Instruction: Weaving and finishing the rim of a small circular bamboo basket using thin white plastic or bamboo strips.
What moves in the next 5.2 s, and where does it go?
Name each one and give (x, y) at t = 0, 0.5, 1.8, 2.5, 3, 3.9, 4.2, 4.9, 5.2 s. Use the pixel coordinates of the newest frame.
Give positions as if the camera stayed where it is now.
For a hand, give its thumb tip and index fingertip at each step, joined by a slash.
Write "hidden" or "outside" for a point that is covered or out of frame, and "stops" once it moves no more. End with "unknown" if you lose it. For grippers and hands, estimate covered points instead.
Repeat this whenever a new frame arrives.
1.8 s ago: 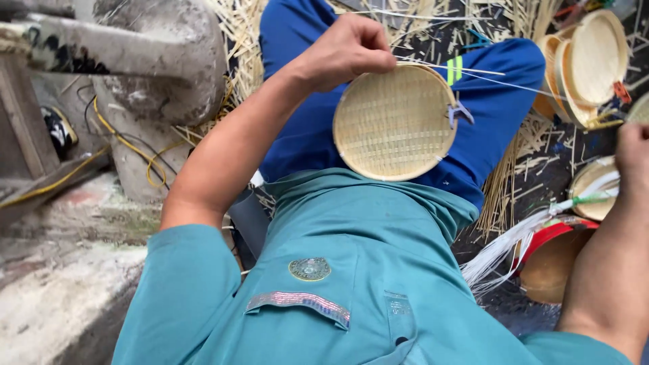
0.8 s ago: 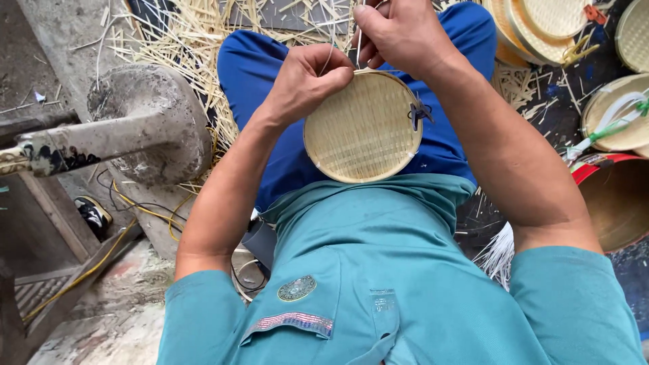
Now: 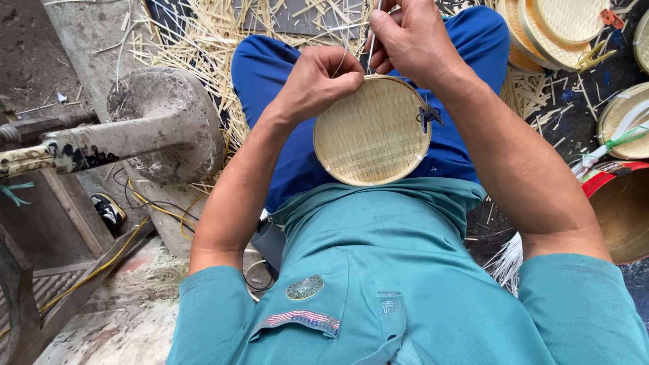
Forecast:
small round woven bamboo basket: (372, 130) (372, 126) (365, 125) (381, 132) (382, 135) (362, 95) (336, 99) (350, 139) (348, 141)
thin white plastic strip: (348, 35) (344, 38) (457, 113) (333, 59) (374, 107) (306, 94) (339, 157) (360, 88) (348, 93)
purple spring clip: (428, 117) (429, 115) (416, 94) (446, 129) (448, 133) (407, 49) (389, 62) (417, 147) (416, 147)
thin metal awl: (369, 55) (367, 55) hidden (388, 58) hidden hidden hidden hidden hidden
left hand: (357, 77)/(360, 79) (359, 77)/(361, 78) (339, 75)/(343, 70) (370, 90)/(376, 80) (378, 91)/(381, 82) (321, 58)/(323, 48) (298, 41)/(298, 34) (357, 92)/(345, 36) (346, 90)/(346, 81)
right hand: (372, 15)/(373, 20) (366, 21)/(366, 24) (427, 147)/(430, 136) (391, 30)/(403, 16) (383, 57)/(389, 48) (344, 89)/(351, 83) (430, 267)/(403, 256) (374, 77)/(356, 68) (374, 105)/(379, 79)

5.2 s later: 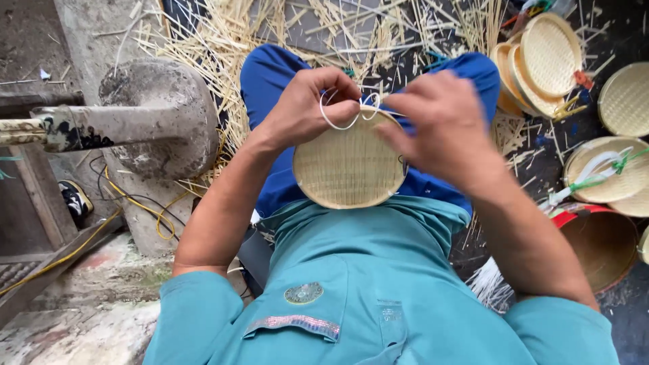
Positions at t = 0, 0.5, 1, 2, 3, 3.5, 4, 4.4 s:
small round woven bamboo basket: (351, 158) (347, 160) (353, 162) (351, 160) (353, 160) (357, 161) (366, 165) (377, 166)
thin white plastic strip: (357, 114) (352, 128) (366, 125) (352, 131) (345, 134) (406, 111) (385, 37) (412, 70)
purple spring clip: (416, 171) (415, 171) (413, 170) (410, 169) (414, 170) (416, 171) (419, 187) (423, 199)
left hand: (355, 111)/(355, 102) (358, 114)/(352, 104) (363, 117)/(362, 117) (358, 110)/(357, 110) (358, 114)/(365, 107) (367, 127)/(370, 110) (377, 134)/(373, 116) (391, 136)/(393, 120)
right hand: (381, 128)/(388, 105) (365, 133)/(375, 130) (386, 123)/(381, 109) (367, 116)/(377, 111) (364, 136)/(369, 136) (423, 98)/(416, 112) (387, 110)/(385, 107) (393, 120)/(392, 124)

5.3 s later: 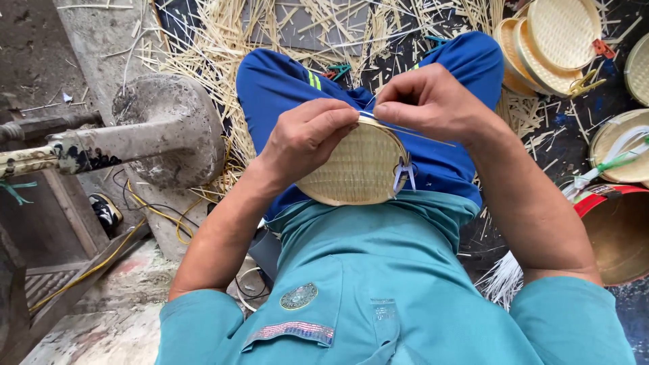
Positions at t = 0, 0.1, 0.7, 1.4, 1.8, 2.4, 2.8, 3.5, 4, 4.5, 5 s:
small round woven bamboo basket: (351, 160) (353, 162) (367, 132) (350, 155) (346, 158) (356, 153) stops
thin white plastic strip: (369, 115) (367, 110) (435, 113) (464, 117) (415, 110) (358, 91) (358, 92) (361, 94) (362, 92) (367, 93) (367, 95)
purple spring clip: (405, 174) (406, 179) (393, 93) (370, 127) hidden hidden hidden hidden hidden hidden hidden
left hand: (354, 128)/(356, 116) (355, 130)/(357, 116) (324, 104)/(326, 83) (342, 106)/(342, 111) (326, 91)/(326, 110) (347, 112)/(348, 108) (349, 100)/(344, 110) (352, 114)/(350, 111) (354, 112)/(347, 110) (341, 106)/(343, 103) (340, 108)/(345, 105)
right hand: (378, 113)/(374, 115) (374, 115)/(362, 101) (431, 52)/(418, 40) (366, 129)/(370, 103) outside (384, 114)/(368, 105) (380, 116)/(367, 106) (371, 115)/(367, 110) (370, 110)/(364, 108) (384, 109)/(376, 103) (385, 112)/(380, 107)

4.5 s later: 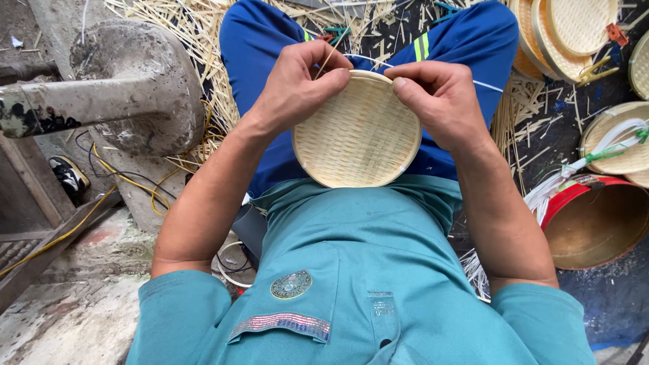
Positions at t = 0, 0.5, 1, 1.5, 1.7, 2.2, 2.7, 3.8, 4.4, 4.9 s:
small round woven bamboo basket: (357, 129) (358, 132) (372, 133) (368, 130) (366, 130) (364, 131) (366, 128) (360, 131) stops
thin white plastic strip: (377, 62) (378, 64) (382, 71) (374, 66) (370, 69) (366, 64) (479, 77) (483, 77) (377, 66) (382, 29)
left hand: (347, 74)/(349, 71) (345, 77)/(350, 74) (350, 85)/(365, 78) (341, 88)/(363, 78) (341, 85)/(358, 78) (338, 82)/(349, 76) (344, 87)/(362, 65) (361, 77)/(364, 77) stops
right hand: (395, 83)/(386, 74) (395, 86)/(390, 79) (397, 55)/(404, 50) (394, 75)/(401, 74) (387, 79)/(390, 77) (376, 74)/(374, 76) (374, 68)/(375, 65) (378, 82)/(376, 75) (391, 69)/(377, 63) outside

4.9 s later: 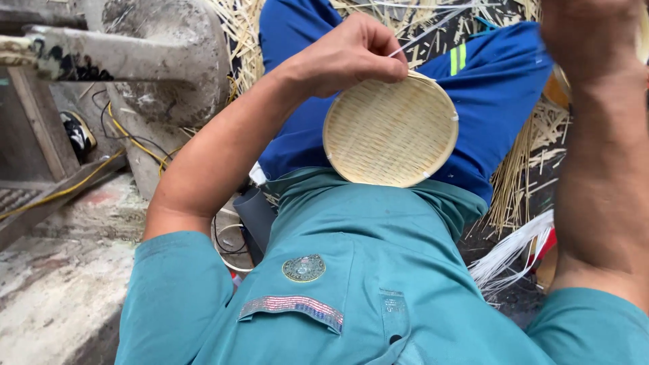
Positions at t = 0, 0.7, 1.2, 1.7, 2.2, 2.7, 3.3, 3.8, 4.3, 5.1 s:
small round woven bamboo basket: (390, 128) (397, 127) (394, 128) (395, 130) (394, 131) (395, 131) (390, 128) (387, 126) (403, 131) (407, 135)
thin white plastic strip: (426, 32) (412, 44) (403, 37) (410, 37) (426, 44) (387, 30) (371, 51) (391, 118) (439, 96) (450, 90)
thin metal awl: hidden hidden (416, 50) (413, 56) (409, 59) hidden hidden hidden (435, 64) (427, 65)
left hand: (403, 74)/(403, 76) (412, 75)/(409, 77) (395, 73)/(396, 73) (398, 76)/(399, 76) (398, 73)/(395, 76) (394, 74)/(398, 67) (388, 73)/(396, 65) (379, 71)/(386, 64) (400, 87)/(407, 72) (405, 90)/(412, 74)
right hand: outside outside/(483, 16) outside/(432, 25) outside/(423, 34) (425, 8)/(425, 21) (407, 36)/(415, 44) (379, 99)/(401, 88) (474, 247)/(473, 242) (448, 18)/(444, 25) (437, 32)/(440, 34)

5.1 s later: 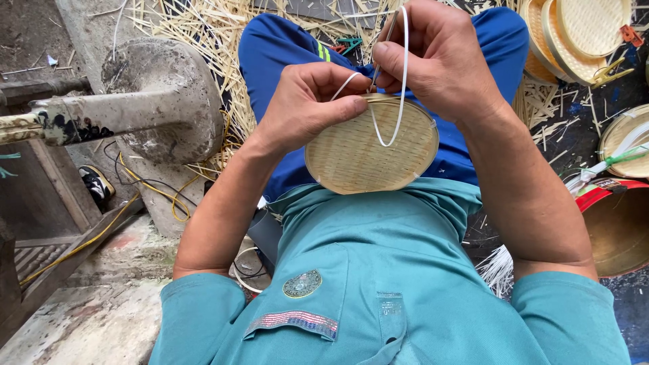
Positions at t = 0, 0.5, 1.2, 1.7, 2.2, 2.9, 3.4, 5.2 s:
small round woven bamboo basket: (372, 144) (371, 143) (377, 123) (385, 128) (378, 123) (361, 147) (361, 153) (386, 148)
thin white plastic strip: (403, 96) (418, 98) (379, 84) (372, 87) (366, 72) (363, 67) (376, 71) (375, 104)
left hand: (361, 103)/(366, 87) (359, 104)/(362, 93) (345, 80)/(349, 71) (355, 87)/(359, 77) (339, 80)/(342, 66) (367, 99)/(355, 83) (371, 106)/(347, 58) unknown
right hand: (376, 47)/(380, 47) (373, 47)/(375, 50) (363, 116)/(372, 115) (361, 111)/(374, 110) (366, 116)/(376, 108) (360, 8)/(369, 6) (358, 22)/(368, 9) (375, 121)/(371, 105)

